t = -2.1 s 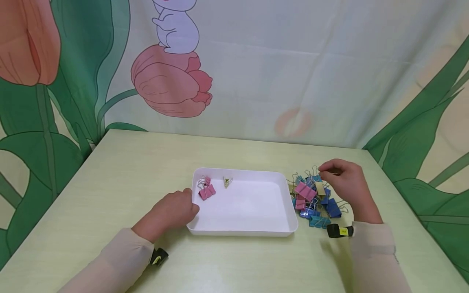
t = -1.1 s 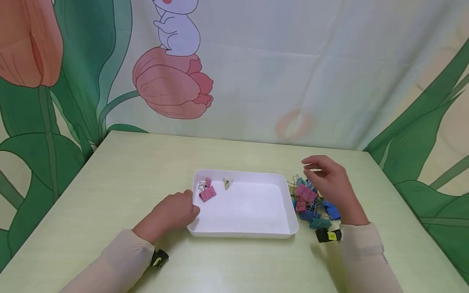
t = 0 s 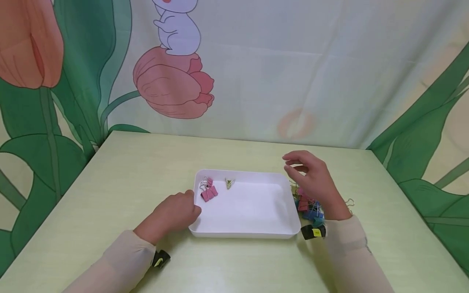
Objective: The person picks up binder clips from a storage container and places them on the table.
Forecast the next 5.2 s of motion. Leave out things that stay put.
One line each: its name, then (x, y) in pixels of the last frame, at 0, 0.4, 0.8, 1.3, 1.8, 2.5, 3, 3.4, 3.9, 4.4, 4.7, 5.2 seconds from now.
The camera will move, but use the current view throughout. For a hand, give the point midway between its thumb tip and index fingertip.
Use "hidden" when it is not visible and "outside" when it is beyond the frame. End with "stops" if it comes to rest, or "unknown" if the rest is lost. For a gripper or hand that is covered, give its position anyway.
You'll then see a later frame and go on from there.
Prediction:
right hand: (274, 162) (269, 161) (260, 161) (251, 161) (238, 163) (225, 168) (216, 172) (208, 176) (201, 182) (199, 184) (202, 184) (207, 186)

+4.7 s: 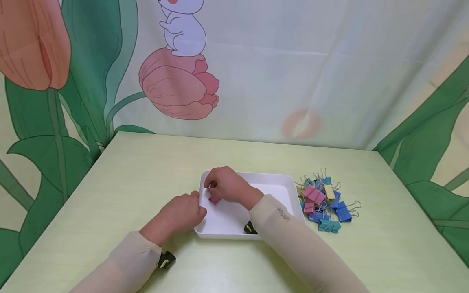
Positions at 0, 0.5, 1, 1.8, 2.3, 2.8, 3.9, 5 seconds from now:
large pink binder clip: (215, 198) (216, 202) (222, 194) (238, 175) (259, 167) (291, 173) (335, 179) (339, 199)
right hand: (207, 185) (212, 187) (218, 182) (239, 165) (260, 158) (287, 160) (327, 163) (325, 179)

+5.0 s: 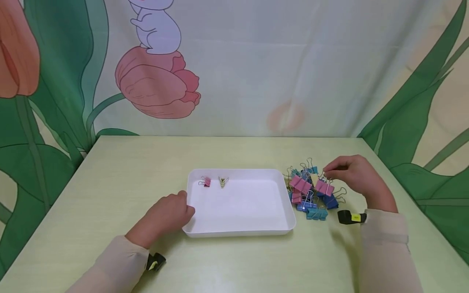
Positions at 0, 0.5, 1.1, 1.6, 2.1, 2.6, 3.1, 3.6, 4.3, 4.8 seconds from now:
large pink binder clip: (324, 188) (311, 228) stops
right hand: (310, 170) (309, 174) (308, 172) (301, 170) (284, 166) (256, 166) (237, 166) (225, 169) (214, 174) (217, 180)

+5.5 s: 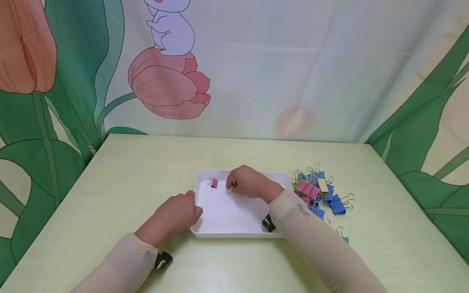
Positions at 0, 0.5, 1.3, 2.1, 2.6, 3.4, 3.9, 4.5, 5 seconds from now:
small yellow binder clip: (233, 186) (238, 181) (262, 173) (301, 170) (322, 173) (325, 189) (326, 197) hidden hidden
right hand: (227, 184) (231, 180) (253, 172) (287, 167) (305, 170) (310, 183) (310, 187) (309, 186) (305, 181)

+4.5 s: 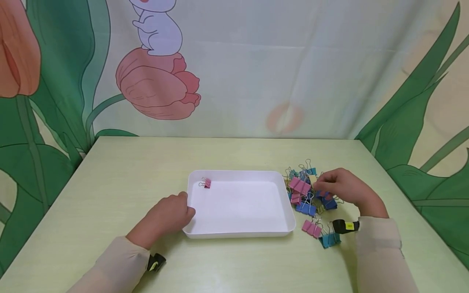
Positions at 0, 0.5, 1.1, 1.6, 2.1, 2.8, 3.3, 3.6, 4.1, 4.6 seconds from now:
right hand: (300, 183) (296, 178) (283, 169) (268, 164) (247, 160) (225, 167) (213, 174) (207, 176) (200, 182) (199, 185)

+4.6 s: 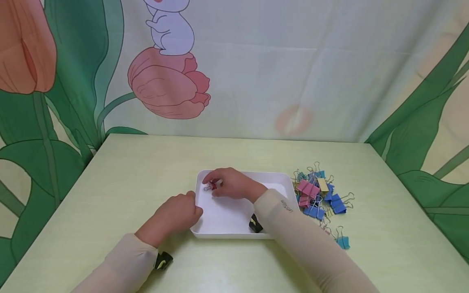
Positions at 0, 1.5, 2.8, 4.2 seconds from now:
small pink binder clip: (213, 186) (217, 190) (264, 173) (324, 175)
right hand: (207, 184) (211, 188) (257, 170) (312, 169)

